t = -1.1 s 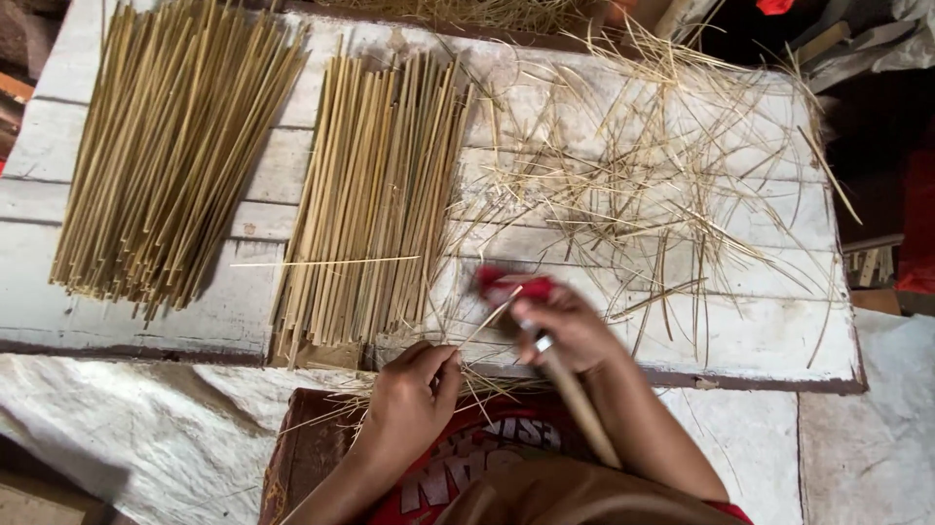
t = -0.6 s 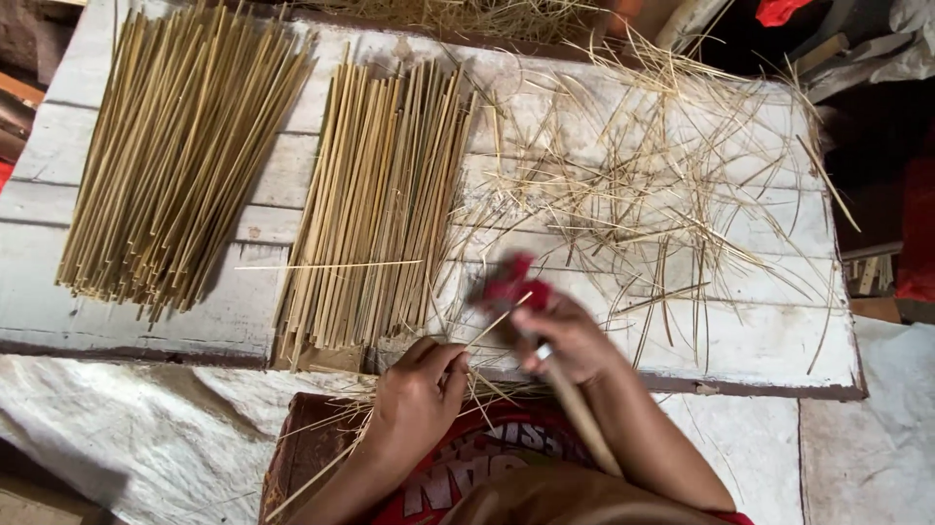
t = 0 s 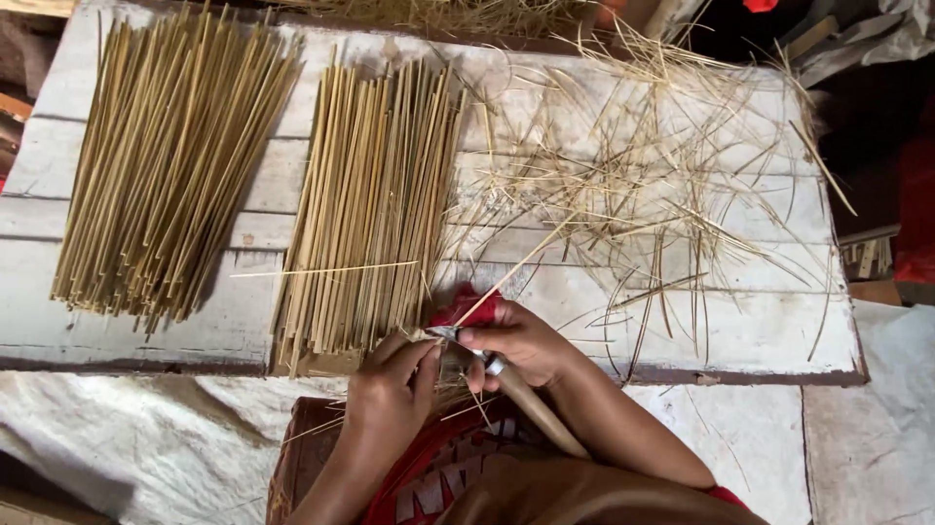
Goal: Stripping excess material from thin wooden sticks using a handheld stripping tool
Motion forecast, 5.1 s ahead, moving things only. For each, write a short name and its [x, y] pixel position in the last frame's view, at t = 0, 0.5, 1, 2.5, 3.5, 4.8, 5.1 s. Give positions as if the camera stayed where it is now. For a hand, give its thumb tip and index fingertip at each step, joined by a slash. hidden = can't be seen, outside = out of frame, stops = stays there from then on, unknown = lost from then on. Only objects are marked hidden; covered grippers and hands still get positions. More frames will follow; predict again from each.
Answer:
wooden-handled stripping knife: [519, 389] [618, 339] [459, 280] [596, 379] [558, 388] [616, 307] [506, 390]
thin bamboo stick: [482, 299] [458, 319] hidden hidden hidden hidden hidden
thin bamboo stick: hidden hidden hidden [397, 203] [562, 256] [491, 288] [488, 257]
left hand: [426, 351]/[435, 337] [356, 395]/[360, 390] [194, 270]/[194, 271] [358, 324]/[367, 320] [469, 351]/[476, 341] [423, 386]/[438, 384] [436, 370]/[452, 352]
right hand: [459, 338]/[447, 330] [587, 241]/[584, 232] [367, 187]/[360, 175] [558, 296]/[532, 266] [525, 317]/[491, 292] [560, 209]/[565, 208] [458, 334]/[433, 310]

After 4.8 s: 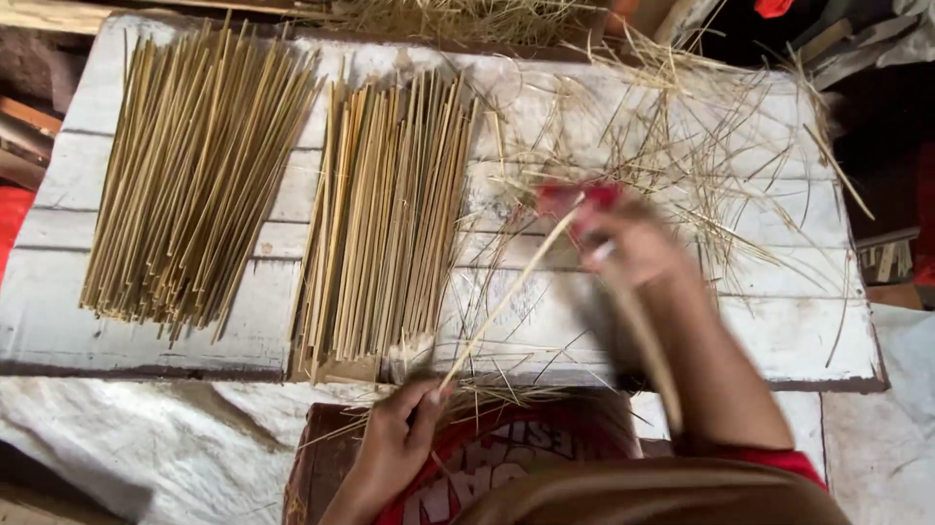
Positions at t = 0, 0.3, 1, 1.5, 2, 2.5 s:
wooden-handled stripping knife: [631, 318] [520, 400] [573, 394] [577, 380] [545, 395] [530, 389]
thin bamboo stick: [505, 299] [502, 267] [502, 306] [519, 281] [517, 272] [520, 261]
left hand: [439, 396]/[454, 393] [451, 379]/[467, 362] [452, 391]/[473, 401] [449, 391]/[460, 370] [447, 385]/[463, 358] [451, 376]/[464, 368]
right hand: [574, 221]/[579, 220] [473, 344]/[448, 320] [503, 325]/[480, 306] [518, 309]/[489, 300] [483, 343]/[467, 334] [487, 329]/[475, 317]

